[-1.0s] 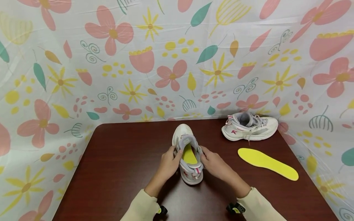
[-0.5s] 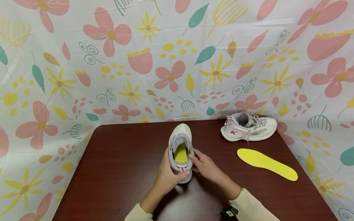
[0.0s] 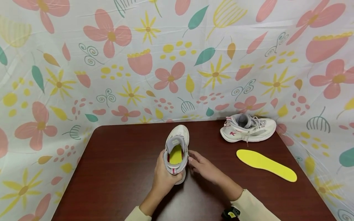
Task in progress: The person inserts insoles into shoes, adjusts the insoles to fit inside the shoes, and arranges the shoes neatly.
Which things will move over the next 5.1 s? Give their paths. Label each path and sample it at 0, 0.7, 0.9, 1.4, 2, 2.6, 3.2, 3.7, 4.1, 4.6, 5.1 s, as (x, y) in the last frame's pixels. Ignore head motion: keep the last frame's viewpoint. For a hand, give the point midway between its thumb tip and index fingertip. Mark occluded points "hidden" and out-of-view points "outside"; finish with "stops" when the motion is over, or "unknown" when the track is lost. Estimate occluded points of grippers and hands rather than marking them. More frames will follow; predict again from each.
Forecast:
white sneaker: (177, 152) (163, 152) (158, 152) (148, 148) (142, 142) stops
white sneaker: (248, 128) (248, 128) (248, 128) (248, 128) (248, 128) (250, 129) (250, 129) (248, 129) (242, 131) (228, 135) (214, 139)
left hand: (180, 160) (164, 160) (160, 159) (148, 155) (141, 148) (140, 147) (141, 147) (159, 150) (168, 146) (174, 140) (179, 140)
right hand: (194, 154) (219, 150) (223, 149) (229, 145) (241, 126) (238, 120) (236, 120) (236, 122) (230, 126) (218, 135) (207, 144)

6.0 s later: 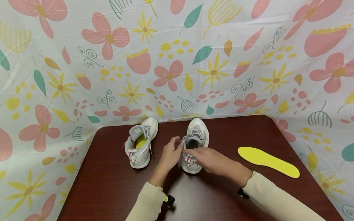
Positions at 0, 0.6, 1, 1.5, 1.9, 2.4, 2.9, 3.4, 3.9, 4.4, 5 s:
right hand: (196, 156) (200, 152) (201, 141) (198, 135) (197, 127) (197, 125) (196, 133) (192, 134) (194, 130) (201, 138) (203, 142)

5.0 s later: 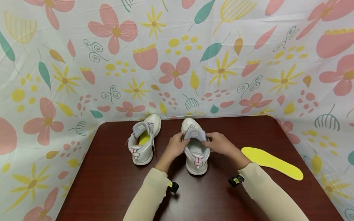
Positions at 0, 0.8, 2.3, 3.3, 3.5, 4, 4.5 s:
yellow insole: (272, 162) (272, 162) (272, 162) (271, 163) (272, 164) (266, 161) (252, 155)
right hand: (207, 141) (209, 139) (254, 148) (279, 160) (281, 162) (273, 156) (260, 148)

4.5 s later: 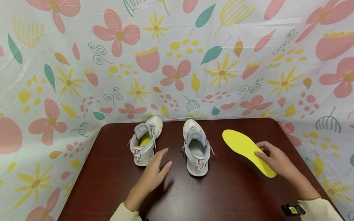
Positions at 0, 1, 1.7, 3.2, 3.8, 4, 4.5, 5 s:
yellow insole: (249, 150) (216, 151) (208, 149) (225, 146) (229, 145) (230, 144) (228, 139) (220, 141)
left hand: (176, 156) (192, 134) (197, 138) (194, 127) (204, 134) (203, 133) (201, 129) (201, 135)
right hand: (260, 150) (230, 151) (216, 150) (227, 146) (231, 147) (233, 146) (231, 143) (222, 142)

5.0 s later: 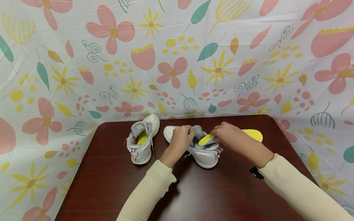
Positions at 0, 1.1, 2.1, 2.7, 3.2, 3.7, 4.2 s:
yellow insole: (213, 139) (207, 141) (200, 142) (195, 141) (202, 143) (197, 143) (195, 142)
right hand: (219, 140) (217, 145) (213, 142) (206, 143) (213, 146) (207, 147) (203, 145)

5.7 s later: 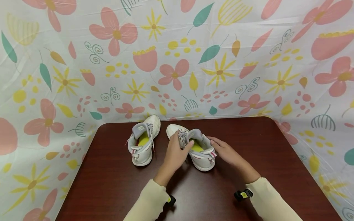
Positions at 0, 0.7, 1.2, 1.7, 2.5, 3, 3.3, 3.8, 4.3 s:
white sneaker: (143, 140) (143, 140) (143, 140) (143, 140) (145, 140) (151, 141) (159, 142) (166, 143) (176, 142)
white sneaker: (193, 147) (189, 147) (184, 142) (184, 141) (184, 141) (184, 141) (184, 141) (187, 142) (198, 141)
yellow insole: (196, 147) (191, 148) (185, 143) (184, 141) (184, 141) (184, 141) (184, 141) (188, 143) (199, 141)
left hand: (192, 135) (196, 149) (183, 144) (149, 136) (145, 144) (153, 146) (162, 147) (171, 150) (180, 150)
right hand: (214, 139) (208, 147) (200, 145) (211, 142) (227, 140) (212, 137) (207, 138) (202, 142) (214, 140)

